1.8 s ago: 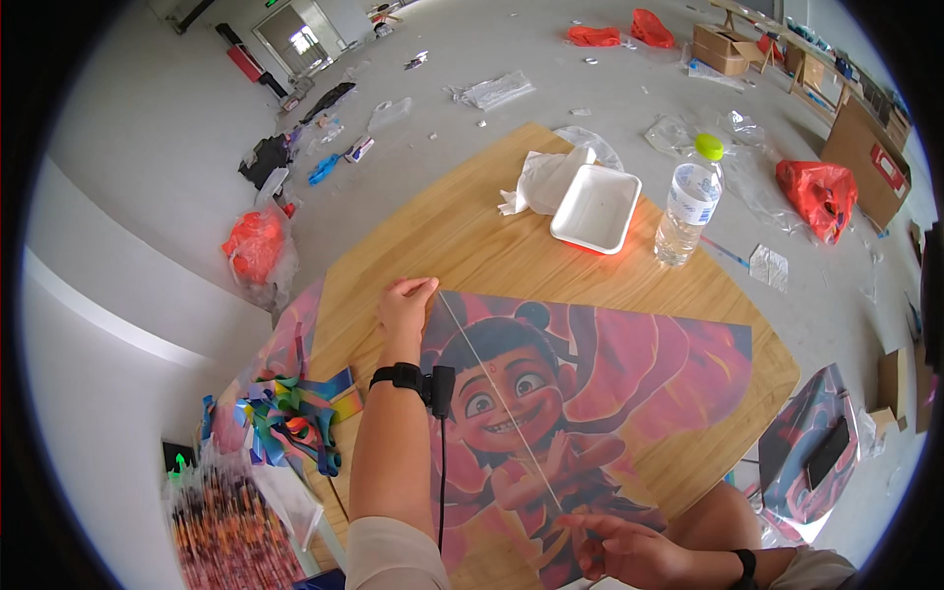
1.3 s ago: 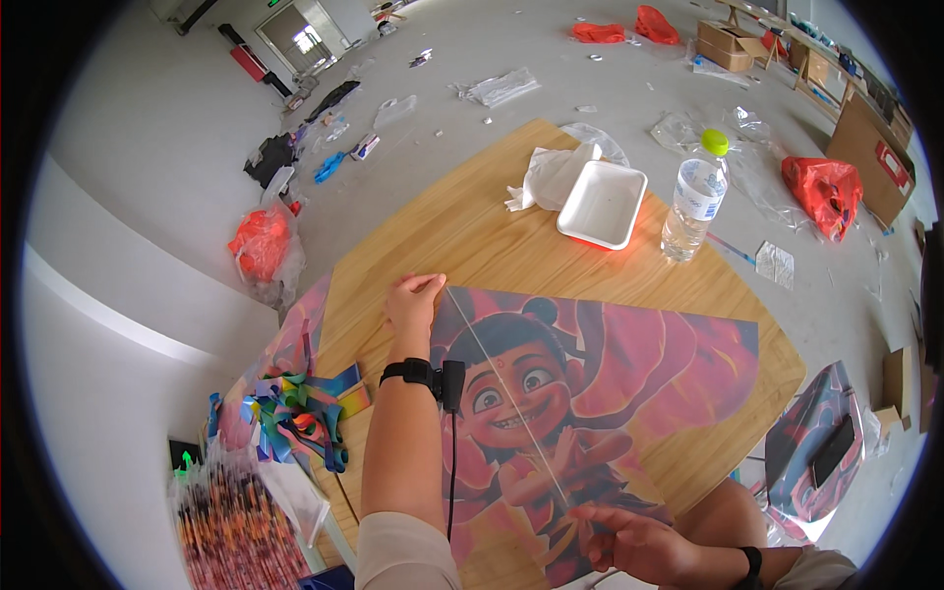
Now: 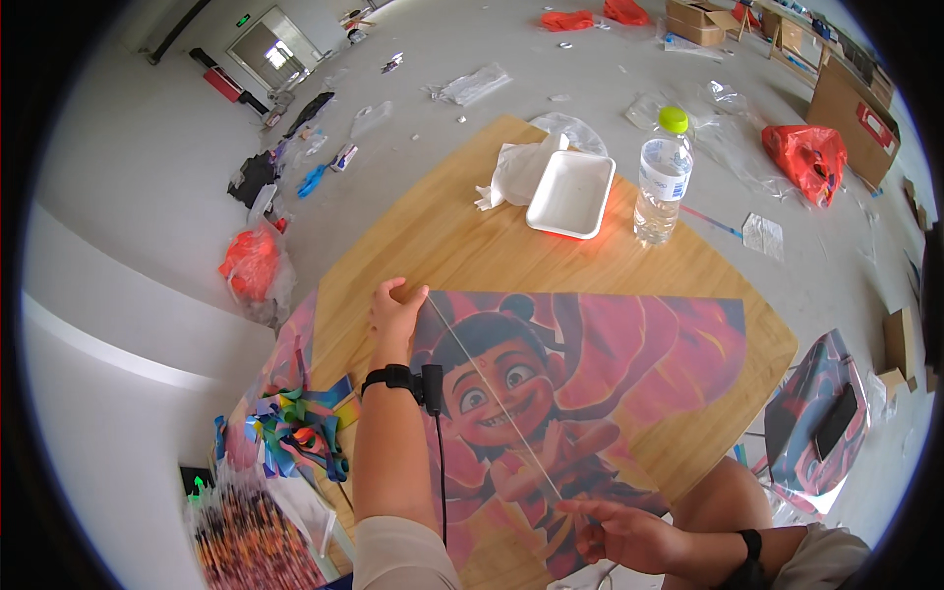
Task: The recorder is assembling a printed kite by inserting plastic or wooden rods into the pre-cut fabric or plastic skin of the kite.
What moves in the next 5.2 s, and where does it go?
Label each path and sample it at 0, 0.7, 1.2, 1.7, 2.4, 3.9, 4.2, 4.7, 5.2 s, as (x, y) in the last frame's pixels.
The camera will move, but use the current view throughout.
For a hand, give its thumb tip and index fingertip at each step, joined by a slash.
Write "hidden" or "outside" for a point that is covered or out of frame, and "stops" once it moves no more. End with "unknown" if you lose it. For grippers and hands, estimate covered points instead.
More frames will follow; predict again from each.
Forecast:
printed cartoon kite skin: (531, 428) (533, 442) (532, 445) (526, 444) (525, 449) (523, 445) stops
thin kite rod: (496, 398) (498, 406) (495, 417) (489, 403) (503, 419) (491, 405) stops
left hand: (424, 290)/(401, 281) (435, 567)/(437, 556) (510, 558)/(513, 537) (528, 480)/(516, 450) (553, 493)/(542, 455) (563, 488)/(541, 460) stops
right hand: (606, 521)/(563, 508) (610, 498)/(561, 486) (609, 499)/(559, 485) (625, 491)/(575, 482) (649, 455)/(587, 472) (651, 456)/(584, 472) (650, 458)/(582, 476) (646, 460)/(575, 482) (636, 466)/(569, 489)

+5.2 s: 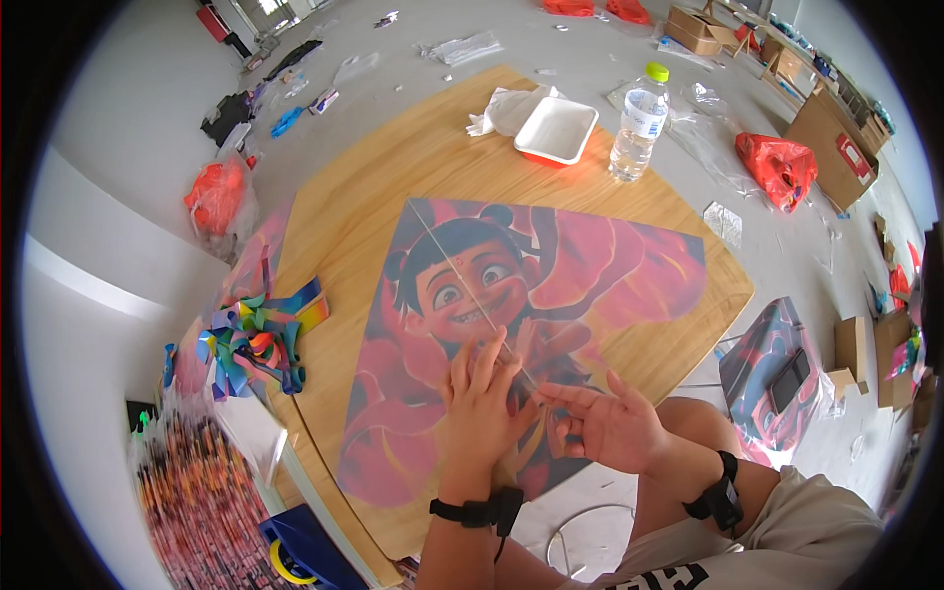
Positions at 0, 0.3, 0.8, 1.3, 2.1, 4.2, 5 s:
thin kite rod: (472, 294) (472, 294) (474, 294) (473, 295) (473, 296) (453, 279) hidden
left hand: (528, 400)/(517, 366) (529, 397)/(516, 369) (530, 397)/(517, 367) (530, 398)/(514, 359) (519, 375)/(511, 357) (577, 414)/(537, 366) (588, 429)/(541, 371)
right hand: (612, 365)/(543, 391) (614, 364)/(543, 390) (614, 363)/(541, 390) (612, 364)/(543, 389) (603, 377)/(545, 395) (513, 301)/(490, 270) (422, 255)/(424, 209)

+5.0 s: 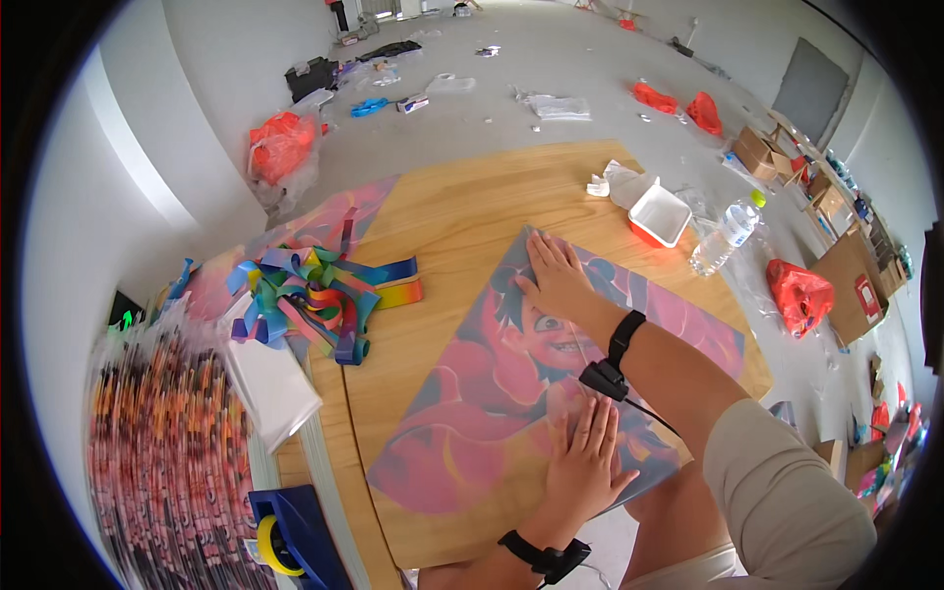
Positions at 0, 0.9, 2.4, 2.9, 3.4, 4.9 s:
printed cartoon kite skin: (568, 376) (593, 382) (732, 495) hidden outside hidden
left hand: (636, 468)/(612, 410) (589, 530)/(571, 502) (680, 562)/(687, 496) unknown
right hand: (520, 279)/(533, 240) (613, 484)/(608, 448) unknown

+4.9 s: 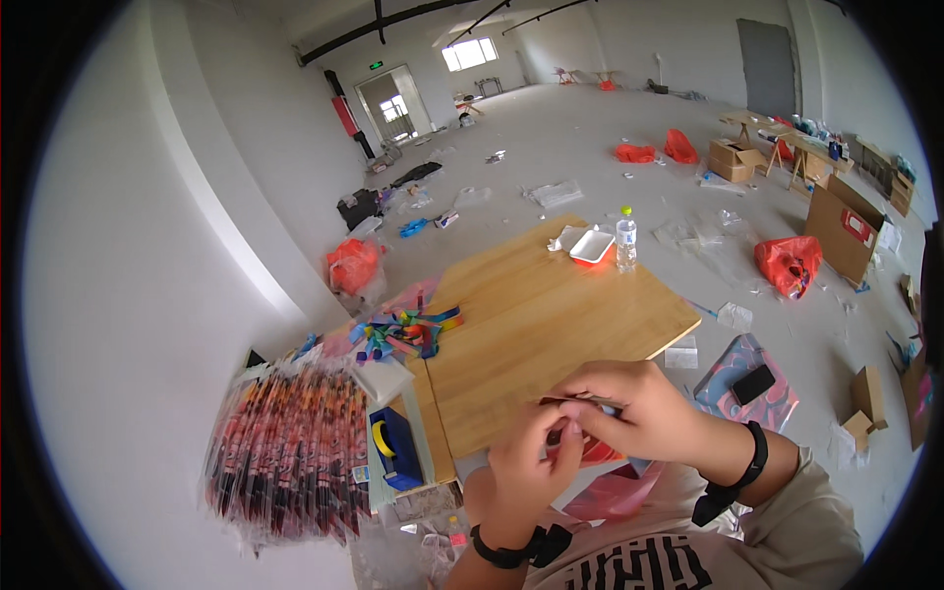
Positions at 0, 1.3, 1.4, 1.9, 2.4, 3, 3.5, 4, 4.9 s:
printed cartoon kite skin: (608, 475) (642, 466) (643, 466) (645, 468) (648, 469) (648, 473) (637, 475) (591, 421) (546, 442)
thin kite rod: hidden hidden hidden hidden hidden hidden hidden (553, 419) (488, 430)
left hand: (575, 422)/(564, 403) (536, 424)/(534, 427) (540, 424)/(536, 427) (543, 428)/(533, 428) (552, 422)/(547, 423) (548, 420)/(546, 421) (561, 425)/(586, 413) (491, 405)/(501, 391) (352, 348)/(370, 328)
right hand: (574, 420)/(556, 393) (579, 433)/(583, 425) (580, 433)/(584, 426) (576, 435)/(583, 427) (579, 438)/(585, 430) (583, 436)/(588, 429) (578, 421)/(577, 402) (637, 421)/(630, 400) (628, 399)/(605, 422)

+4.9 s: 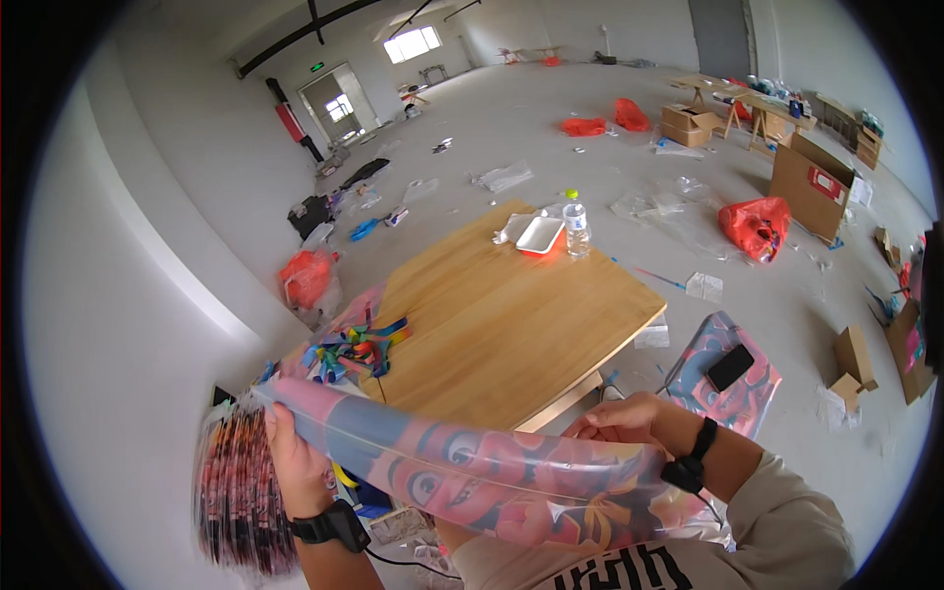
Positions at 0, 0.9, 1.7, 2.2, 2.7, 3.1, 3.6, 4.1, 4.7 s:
printed cartoon kite skin: (494, 479) (513, 386) (532, 385) (518, 377) (515, 359) (511, 348) stops
thin kite rod: (435, 465) (487, 358) hidden hidden (496, 323) stops
left hand: (273, 406)/(290, 379) (418, 300)/(406, 294) (518, 415)/(503, 394) (500, 415)/(482, 398) (539, 387)/(522, 360) (533, 375)/(518, 348) (541, 381)/(530, 357) (414, 496)/(411, 495) (406, 513)/(413, 518)
right hand: (588, 414)/(566, 439) (595, 367)/(569, 354) (575, 364)/(570, 349) (623, 341)/(624, 332) (601, 393)/(592, 382) (597, 387)/(594, 386) (598, 392)/(593, 389) (584, 397)/(577, 395) (620, 406)/(612, 411)

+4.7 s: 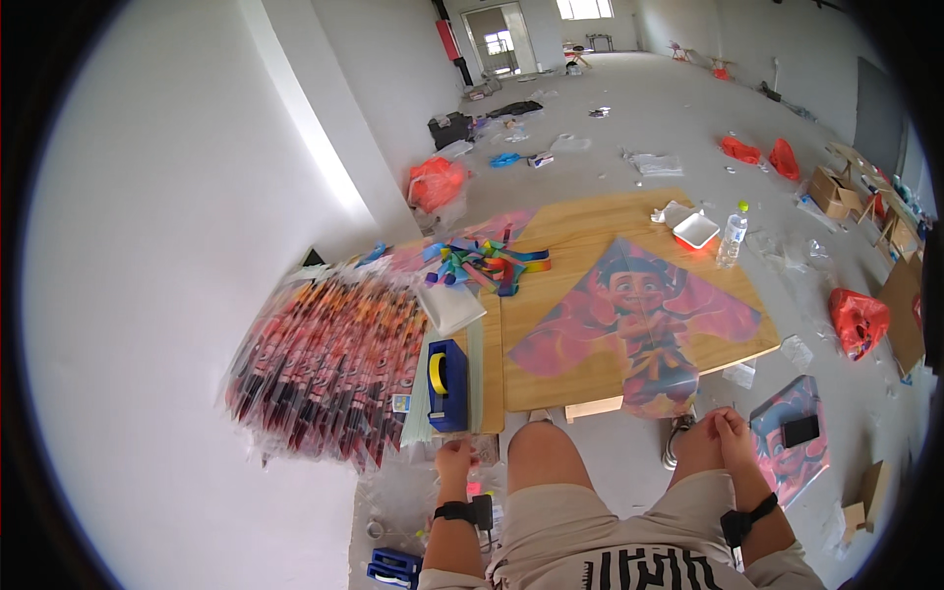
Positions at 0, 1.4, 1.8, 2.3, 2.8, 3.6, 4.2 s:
thin kite rod: hidden (649, 332) (669, 313) (658, 303) (655, 297) stops
left hand: (468, 437)/(470, 445) (650, 447)/(643, 453) (651, 384)/(653, 365) (644, 374)/(648, 351) (646, 353)/(646, 329) stops
right hand: (717, 415)/(709, 417) (645, 434)/(645, 436) (674, 383)/(680, 384) (669, 372)/(676, 361) (666, 384)/(668, 359) (665, 372)/(666, 353) (665, 371)/(667, 350)

